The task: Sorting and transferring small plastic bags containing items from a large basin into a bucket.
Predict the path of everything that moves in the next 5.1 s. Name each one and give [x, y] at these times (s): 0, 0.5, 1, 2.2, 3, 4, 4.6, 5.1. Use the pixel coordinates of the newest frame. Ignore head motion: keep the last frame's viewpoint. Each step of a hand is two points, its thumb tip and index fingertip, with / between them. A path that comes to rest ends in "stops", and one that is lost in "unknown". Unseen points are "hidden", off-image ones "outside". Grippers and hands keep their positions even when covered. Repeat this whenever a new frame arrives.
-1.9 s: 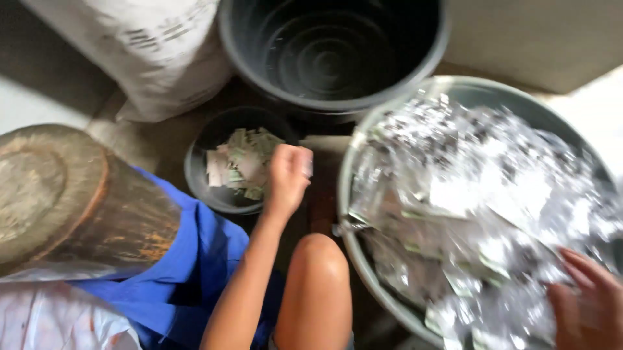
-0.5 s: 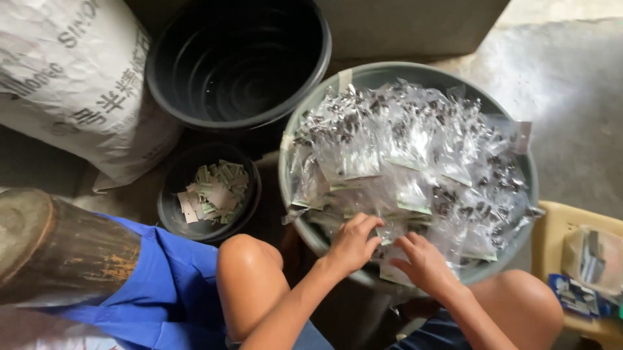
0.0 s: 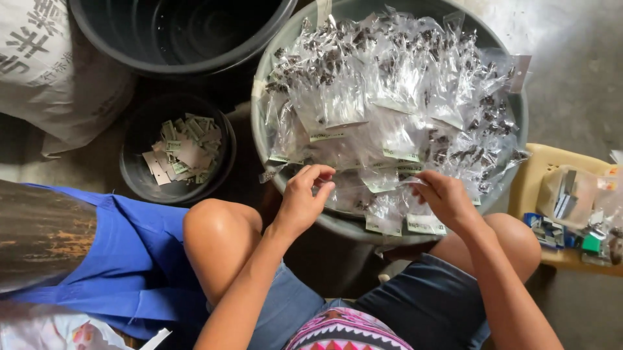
bunch of small clear packets with green labels: hidden hidden hidden [406, 103] [399, 184] [384, 207] [428, 249] [433, 219]
thin clear plastic tying strip: [375, 178] [392, 170] [409, 181] [503, 188] [418, 188] [461, 206] [453, 201] [485, 198]
left hand: [332, 185]/[334, 173] [326, 159]/[327, 177] [409, 181]/[407, 195] [401, 107]/[404, 100] [392, 184]/[405, 169] [358, 164]/[357, 163] [452, 201]/[453, 192] [409, 165]/[409, 158]
right hand: [417, 186]/[412, 181] [472, 192]/[462, 176] [419, 155]/[392, 173] [515, 168]/[524, 164] [413, 180]/[411, 181] [510, 200]/[511, 204] [459, 203]/[456, 202] [494, 185]/[493, 184]

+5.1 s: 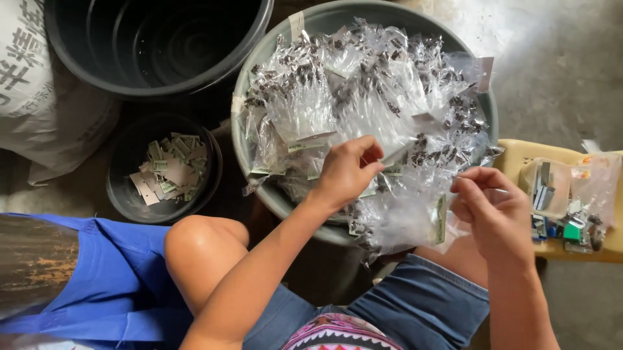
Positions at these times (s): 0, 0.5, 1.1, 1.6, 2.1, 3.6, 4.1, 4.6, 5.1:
bunch of small clear packets with green labels: [409, 219] [394, 214] [388, 205] [387, 209] [382, 212] [382, 227] [383, 226] [380, 228] [402, 219]
thin clear plastic tying strip: [455, 194] [401, 178] [420, 189] [439, 199] hidden [395, 193] [403, 195] [412, 198] [422, 200]
left hand: [383, 168]/[382, 161] [390, 191]/[402, 167] [373, 190]/[374, 191] [367, 153]/[376, 152] [371, 177]/[381, 164] [386, 193]/[396, 191] [376, 191]/[384, 179] [378, 188]/[391, 180] [415, 206]/[413, 195]
right hand: [462, 182]/[462, 181] [406, 172]/[406, 172] [401, 208]/[407, 198] [461, 197]/[460, 189] [401, 187]/[400, 184] [399, 194]/[401, 188] [398, 186]/[396, 184] [390, 189]/[389, 188] [430, 213]/[425, 194]

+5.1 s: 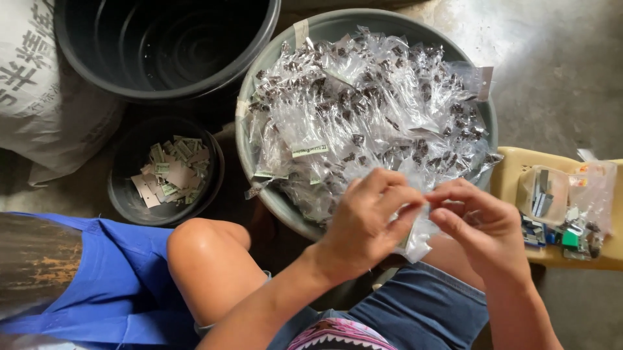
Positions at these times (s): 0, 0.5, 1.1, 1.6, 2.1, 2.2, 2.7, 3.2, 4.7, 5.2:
bunch of small clear packets with green labels: [409, 222] [406, 221] [371, 223] [373, 226] [384, 225] [383, 230] [365, 210] [446, 260] [387, 246] [401, 229]
thin clear plastic tying strip: [428, 204] [477, 215] hidden hidden hidden hidden [455, 229] [534, 260] hidden hidden
left hand: [422, 209]/[420, 199] [345, 165]/[351, 165] [354, 174]/[365, 156] [362, 184]/[377, 168] [384, 196]/[389, 193] [381, 201]/[382, 199] [459, 235]/[466, 221] [341, 199]/[348, 200] [374, 195]/[387, 184] [398, 186]/[405, 184]
right hand: [436, 217]/[430, 198] [533, 208]/[523, 206] [384, 176]/[382, 176] [380, 180]/[377, 177] [391, 197]/[386, 196] [387, 200]/[380, 196] [473, 235]/[472, 218] [592, 255]/[565, 253] [385, 193]/[383, 189] [425, 208]/[432, 198]

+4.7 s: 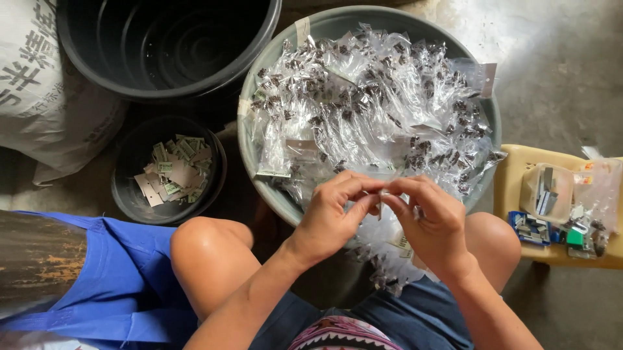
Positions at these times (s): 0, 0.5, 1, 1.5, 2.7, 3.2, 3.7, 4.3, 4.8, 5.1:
bunch of small clear packets with green labels: [389, 248] [404, 231] [447, 227] [477, 207] [462, 210] [479, 160] [472, 153] [424, 189] [425, 196] [431, 191]
thin clear plastic tying strip: hidden hidden hidden [535, 208] hidden [523, 174] [521, 166] hidden hidden hidden
small clear packet with cardboard header: [472, 78] [472, 78] [472, 78] [472, 78] [472, 78] [489, 86] [460, 76] [414, 134] hidden hidden
left hand: [376, 196]/[389, 185] [399, 188]/[407, 185] [536, 171]/[555, 166] [413, 120]/[419, 121] [474, 162]/[483, 159] [521, 74]/[544, 70] [471, 59]/[477, 60] [420, 133]/[438, 112] [424, 152]/[436, 148] [426, 143]/[426, 138]
right hand: [387, 194]/[385, 190] [428, 209]/[435, 199] [538, 184]/[538, 181] [538, 208]/[546, 201] [475, 186]/[480, 181] [531, 170]/[531, 173] [531, 160]/[526, 163] [444, 123]/[437, 123] [439, 156]/[439, 145] [441, 167]/[449, 155]

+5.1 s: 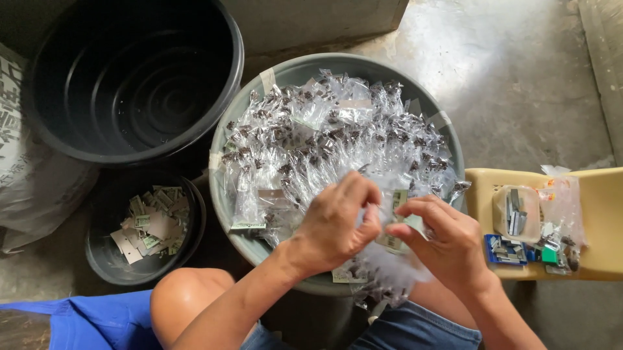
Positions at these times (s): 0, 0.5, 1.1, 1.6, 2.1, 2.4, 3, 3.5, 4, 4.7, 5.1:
bunch of small clear packets with green labels: [385, 253] [394, 243] [395, 229] [371, 247] [378, 251] [389, 244] [402, 216] [399, 216] [382, 248] [375, 273] [343, 260]
thin clear plastic tying strip: hidden [441, 213] [427, 205] hidden hidden hidden [465, 214] [458, 207] hidden hidden hidden
left hand: [373, 208]/[372, 204] [401, 196]/[404, 194] [318, 104]/[321, 98] [359, 176]/[367, 165] [368, 187]/[375, 181] [388, 182]/[393, 178] [368, 124]/[376, 122] [363, 88]/[370, 87] [379, 179]/[397, 164] [380, 208]/[378, 211] [348, 211]/[345, 203]
right hand: [393, 226]/[400, 213] [465, 217]/[463, 210] [428, 206]/[429, 198] [379, 181]/[373, 183] [376, 189]/[372, 178] [407, 202]/[408, 192] [474, 214]/[475, 206] [471, 208]/[468, 201] [395, 174]/[394, 173] [381, 207]/[380, 205] [362, 204]/[362, 191]

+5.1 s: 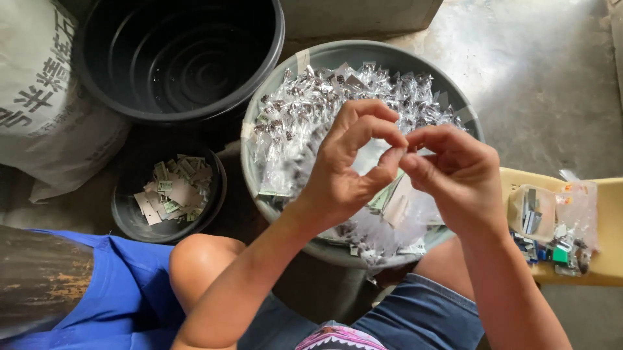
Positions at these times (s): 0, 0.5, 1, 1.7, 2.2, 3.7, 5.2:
bunch of small clear packets with green labels: [385, 204] [379, 205] [380, 205] [353, 216] [350, 210] [331, 205] [311, 190]
thin clear plastic tying strip: hidden [426, 180] [423, 168] hidden hidden hidden [331, 151]
left hand: [398, 155]/[398, 146] [310, 213]/[324, 184] [290, 152]/[289, 152] [331, 147]/[344, 137] [334, 156]/[338, 154] [354, 174]/[356, 179] [322, 158]/[318, 168]
right hand: [404, 159]/[405, 147] [443, 167]/[442, 164] [434, 162]/[429, 160] [348, 152]/[346, 152] [344, 154]/[339, 147] [323, 139]/[331, 132] [342, 158]/[339, 152]

